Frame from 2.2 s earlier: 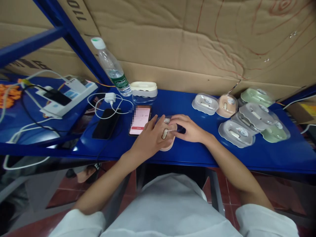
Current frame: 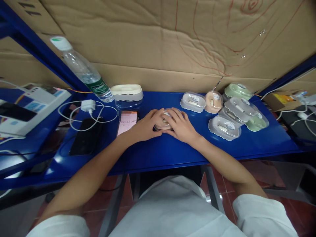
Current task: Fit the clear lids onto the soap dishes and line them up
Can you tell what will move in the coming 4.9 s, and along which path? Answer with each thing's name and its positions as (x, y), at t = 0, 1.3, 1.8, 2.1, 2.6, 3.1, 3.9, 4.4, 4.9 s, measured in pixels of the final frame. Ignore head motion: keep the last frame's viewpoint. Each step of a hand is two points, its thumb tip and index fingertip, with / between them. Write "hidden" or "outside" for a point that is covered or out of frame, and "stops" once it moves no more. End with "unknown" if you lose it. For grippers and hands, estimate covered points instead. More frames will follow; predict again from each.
peach soap dish with clear lid: (163, 120) (163, 115) (168, 106) (170, 106) (164, 110) (164, 110) (164, 109) (163, 111) (165, 113)
left hand: (162, 130)/(164, 109) (159, 123)/(158, 102) (144, 107)/(143, 93) (154, 117)/(158, 104) (157, 119)/(159, 99) (156, 118)/(159, 110) (155, 116)/(158, 106) (155, 118)/(158, 109) (158, 119)/(161, 110)
right hand: (163, 131)/(160, 115) (166, 122)/(161, 110) (174, 112)/(169, 105) (181, 109)/(177, 99) (173, 118)/(174, 108) (173, 117)/(171, 107) (172, 118)/(168, 106) stops

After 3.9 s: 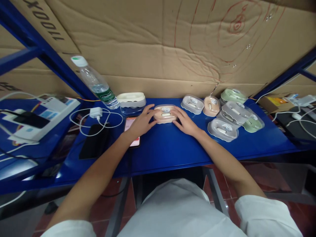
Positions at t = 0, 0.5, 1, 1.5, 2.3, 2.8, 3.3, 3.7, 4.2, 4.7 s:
peach soap dish with clear lid: (165, 114) (165, 116) (167, 117) (170, 111) (174, 105) stops
cream soap dish base: (131, 97) (131, 97) (131, 97) (131, 97) (144, 102) (166, 114) (180, 117) (179, 117) (165, 127) hidden
grey slotted soap dish tray: (132, 104) (132, 104) (132, 104) (132, 104) (145, 112) (162, 126) (178, 168) (174, 145) (161, 115) (167, 121)
left hand: (157, 121)/(159, 112) (157, 122)/(160, 114) (160, 123)/(162, 115) (151, 116)/(151, 100) (141, 112)/(146, 110) (159, 124)/(161, 111) (166, 169)/(180, 156) (164, 153)/(170, 142) (158, 122)/(158, 114) (163, 130)/(165, 118)
right hand: (173, 122)/(169, 111) (172, 123)/(169, 112) (174, 123)/(171, 112) (176, 118)/(175, 108) (168, 128)/(162, 118) (172, 121)/(170, 117) (185, 110)/(184, 111) (184, 111)/(182, 111) (172, 131)/(169, 133) (169, 135)/(165, 125)

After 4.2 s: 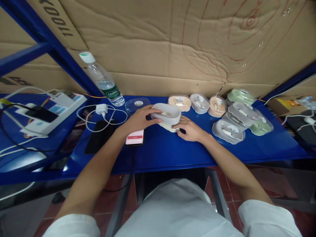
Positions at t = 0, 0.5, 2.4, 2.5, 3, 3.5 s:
grey slotted soap dish tray: (166, 115) (171, 121) (171, 122) (170, 122) (171, 118) (170, 117)
clear plastic lid: (138, 105) (138, 105) (142, 102) (154, 105) (171, 115) (170, 114)
left hand: (163, 121)/(163, 113) (167, 130)/(169, 118) (142, 105)/(142, 99) (150, 108)/(151, 103) (165, 124)/(169, 115) (163, 121)/(167, 113)
right hand: (176, 131)/(173, 133) (173, 135)/(169, 125) (174, 132)/(170, 123) (173, 131)/(171, 114) (174, 127)/(172, 112) (173, 126)/(172, 111)

